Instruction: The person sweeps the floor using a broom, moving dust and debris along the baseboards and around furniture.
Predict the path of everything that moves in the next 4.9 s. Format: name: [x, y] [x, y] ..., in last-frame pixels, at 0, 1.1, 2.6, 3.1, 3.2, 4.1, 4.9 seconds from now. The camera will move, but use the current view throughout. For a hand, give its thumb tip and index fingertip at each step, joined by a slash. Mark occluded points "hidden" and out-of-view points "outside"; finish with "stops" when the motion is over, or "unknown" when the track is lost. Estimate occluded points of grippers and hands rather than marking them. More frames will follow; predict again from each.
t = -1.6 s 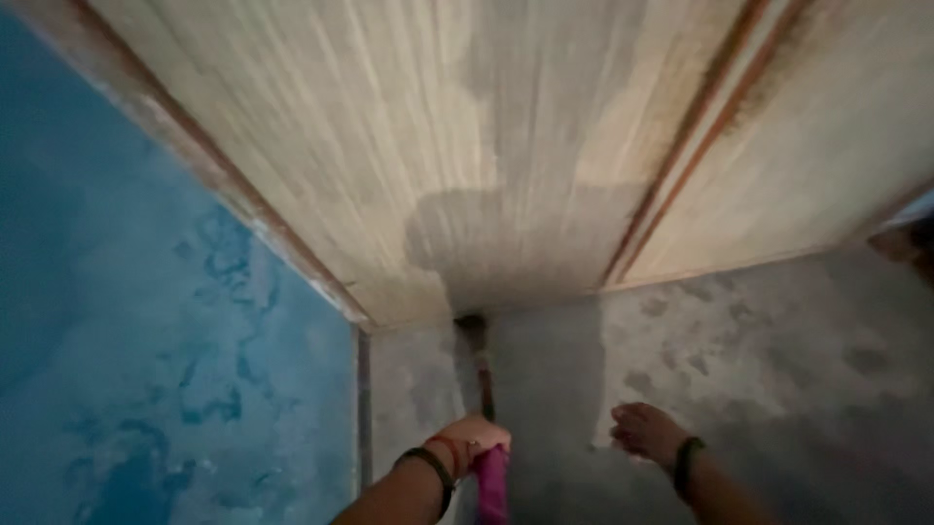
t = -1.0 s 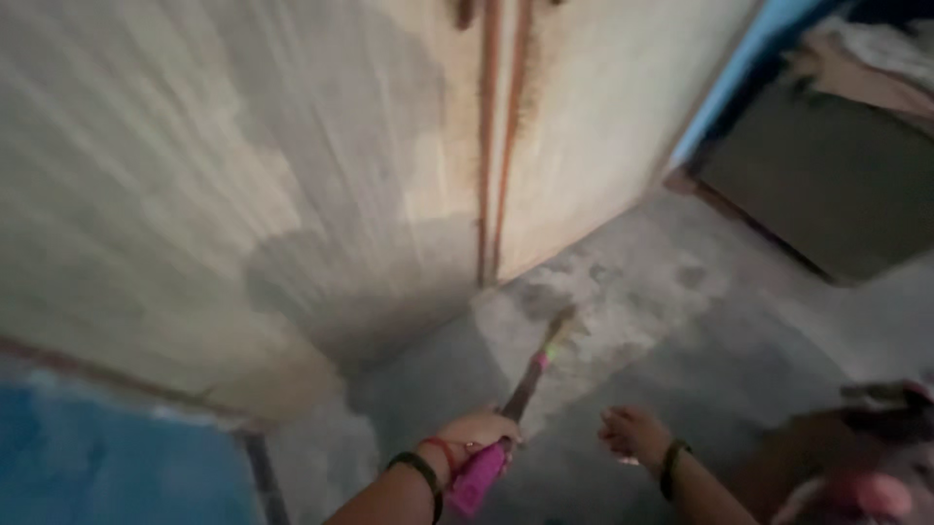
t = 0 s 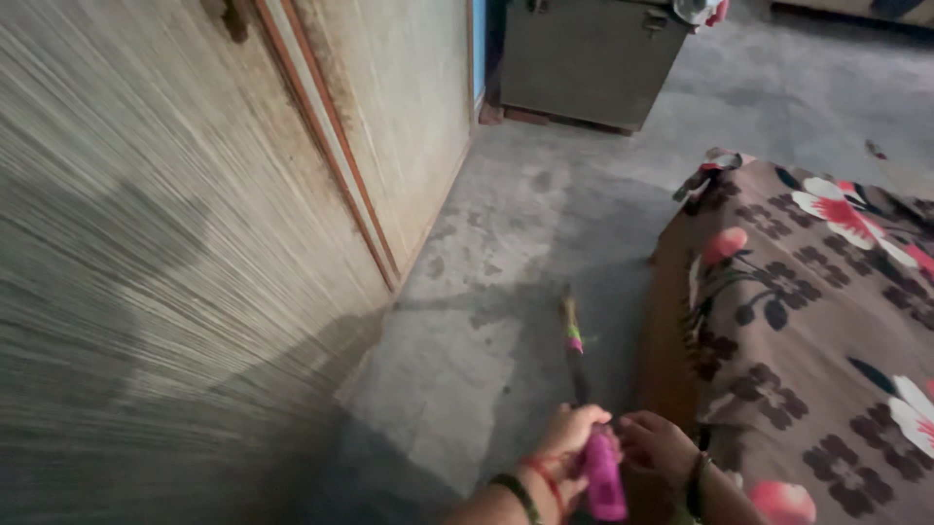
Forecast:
grass broom with pink handle: [581, 385] [586, 393] [611, 413] [631, 395] [630, 383] [543, 369] [401, 366]
left hand: [608, 411]/[608, 421] [623, 397]/[619, 404] [667, 397]/[665, 401] [640, 408]/[638, 420] [638, 399]/[639, 413] [546, 400]/[545, 416] [342, 399]/[339, 383]
right hand: [627, 422]/[621, 424] [725, 473]/[712, 474] [742, 481]/[728, 482] [740, 484]/[728, 486] [735, 481]/[722, 483] [672, 429]/[664, 431] [566, 406]/[564, 414]

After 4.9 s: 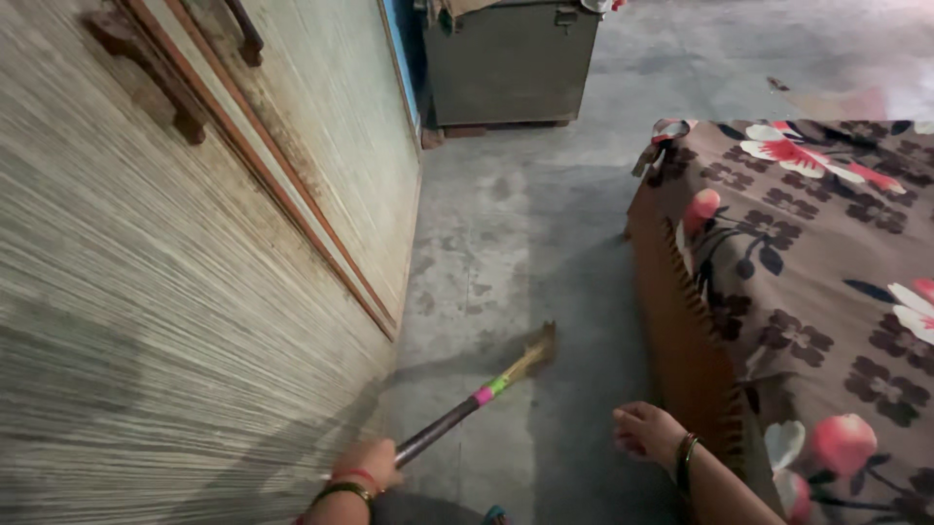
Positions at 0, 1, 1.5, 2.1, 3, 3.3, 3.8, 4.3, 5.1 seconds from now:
grass broom with pink handle: [445, 423] [418, 353] [500, 414] [431, 327] [469, 333] [533, 382] [549, 351] [539, 345] [532, 259]
left hand: [398, 479]/[388, 463] [374, 363]/[373, 367] [454, 410]/[447, 391] [395, 347]/[383, 338] [434, 348]/[427, 344] [488, 387]/[482, 366] [520, 372]/[515, 361] [506, 358]/[497, 339] [503, 257]/[500, 252]
right hand: [616, 408]/[614, 417] [617, 400]/[614, 408] [609, 391]/[609, 397] [620, 398]/[616, 405] [667, 396]/[663, 400] [677, 366]/[672, 373] [722, 387]/[714, 392] [712, 363]/[703, 367] [685, 316]/[678, 326]

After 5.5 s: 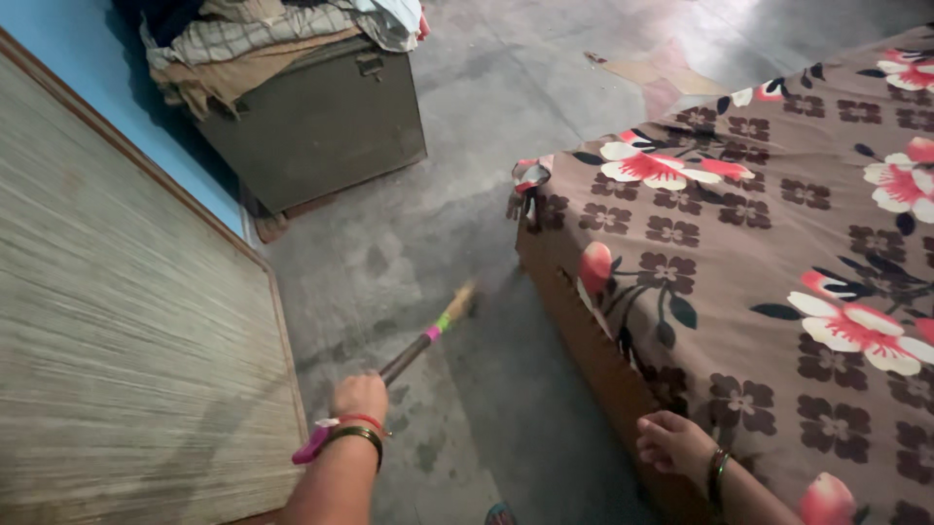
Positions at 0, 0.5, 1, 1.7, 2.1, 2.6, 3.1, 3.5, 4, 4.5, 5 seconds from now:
grass broom with pink handle: [401, 362] [457, 346] [415, 338] [388, 455] [388, 490] [470, 499] [502, 428] [556, 440] [557, 361] [587, 370] [511, 444]
left hand: [371, 383]/[371, 386] [424, 352]/[424, 351] [389, 367]/[384, 358] [322, 477]/[319, 477] outside outside [553, 390]/[550, 391] [601, 384]/[602, 386] [599, 355]/[604, 364] [612, 382]/[613, 391] [560, 399]/[543, 417]
right hand: [643, 422]/[641, 424] [639, 421]/[635, 428] [620, 410]/[615, 414] [587, 391]/[583, 397] [630, 379]/[624, 385] [637, 379]/[630, 384] [645, 374]/[638, 379] [667, 358]/[661, 368] [681, 359]/[671, 365] [697, 357]/[685, 365] [663, 367]/[656, 376]

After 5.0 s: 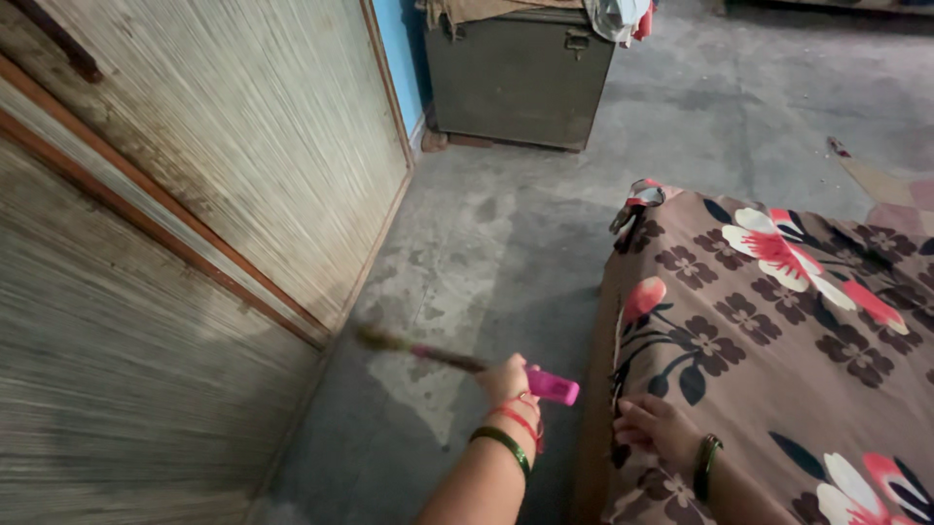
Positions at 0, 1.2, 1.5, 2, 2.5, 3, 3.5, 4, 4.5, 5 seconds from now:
grass broom with pink handle: [460, 360] [408, 382] [390, 349] [394, 283] [425, 238] [417, 230] [412, 251] [442, 251] [450, 297] [463, 271]
left hand: [519, 357]/[499, 365] [461, 334]/[457, 353] [448, 325]/[448, 330] [442, 249]/[447, 260] [472, 230]/[463, 237] [436, 257]/[430, 253] [419, 281]/[420, 284] [443, 287]/[436, 285] [439, 331]/[438, 327] [468, 300]/[465, 306]
right hand: [628, 402]/[620, 411] [605, 388]/[602, 396] [580, 365]/[575, 372] [560, 344]/[558, 349] [559, 334]/[559, 342] [528, 286]/[525, 296] [531, 278]/[528, 289] [542, 298]/[539, 306] [561, 294]/[557, 300] [571, 304]/[567, 310]

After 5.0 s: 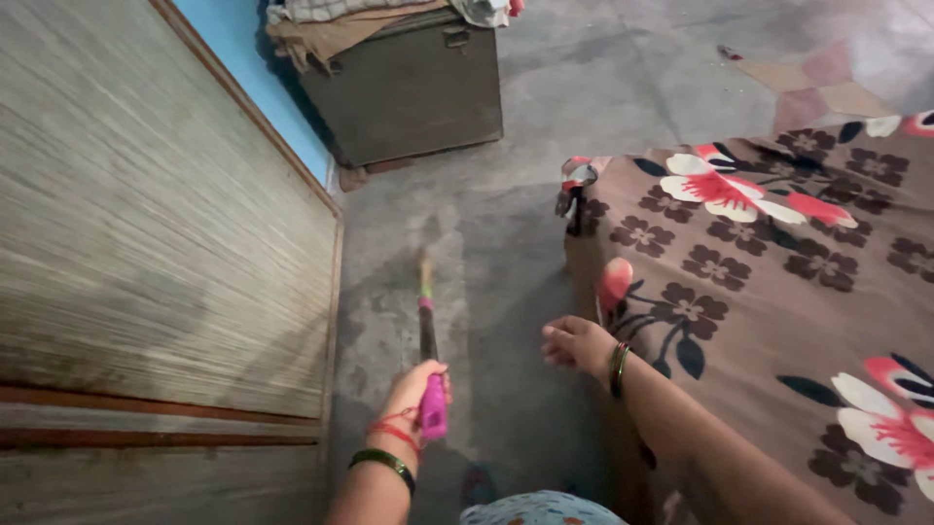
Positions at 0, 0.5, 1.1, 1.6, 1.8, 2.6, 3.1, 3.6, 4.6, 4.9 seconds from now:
grass broom with pink handle: [428, 335] [507, 344] [453, 357] [446, 321] [380, 313] [344, 263] [365, 274] [341, 250] [327, 191] [356, 169]
left hand: [444, 364]/[443, 370] [512, 371]/[507, 380] [482, 373]/[481, 377] [452, 346]/[454, 355] [403, 337]/[403, 340] [357, 296]/[355, 295] [377, 301]/[380, 303] [357, 274]/[355, 276] [354, 202]/[355, 209] [374, 185]/[370, 188]
right hand: [548, 329]/[546, 333] [579, 333]/[575, 336] [584, 333]/[581, 336] [557, 313]/[555, 317] [512, 301]/[514, 309] [444, 276]/[449, 288] [460, 272]/[464, 282] [440, 258]/[444, 268] [493, 196]/[495, 206] [489, 188]/[493, 200]

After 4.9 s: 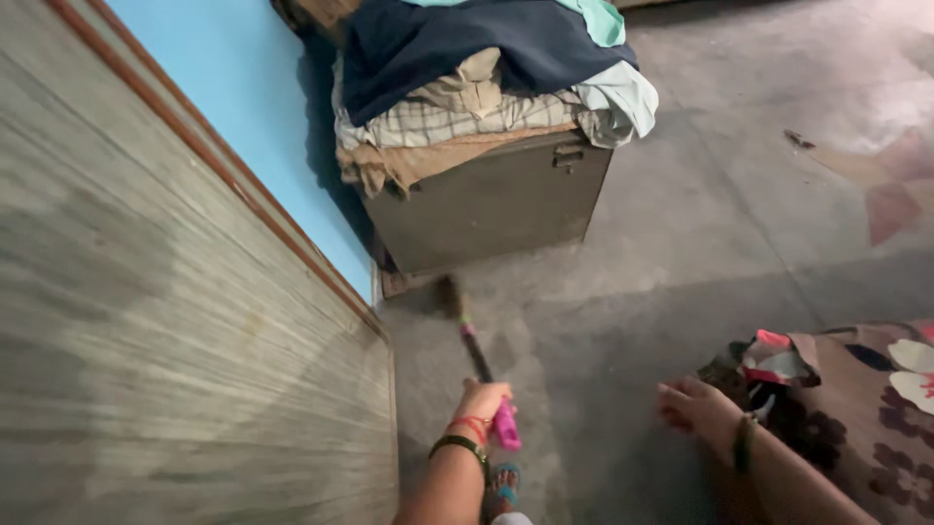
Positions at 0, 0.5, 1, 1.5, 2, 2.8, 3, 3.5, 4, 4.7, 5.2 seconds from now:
grass broom with pink handle: [477, 359] [492, 339] [549, 309] [536, 314] [552, 287] [602, 300] [602, 321] [643, 348] [556, 382] [681, 374] [690, 424]
left hand: [507, 387]/[498, 386] [531, 364]/[511, 360] [560, 347]/[553, 340] [572, 346]/[548, 339] [570, 320]/[557, 313] [618, 344]/[601, 326] [622, 367]/[607, 348] [662, 392]/[646, 382] [621, 411]/[584, 401] [700, 415]/[694, 421] [725, 455]/[719, 457]
right hand: [663, 388]/[661, 396] [618, 371]/[616, 378] [664, 415]/[658, 417] [683, 415]/[676, 419] [696, 432]/[688, 435] [679, 419]/[674, 421] [677, 427]/[671, 430] [720, 460]/[710, 459] [738, 474]/[727, 473] [772, 483]/[757, 480] [765, 490]/[753, 488]

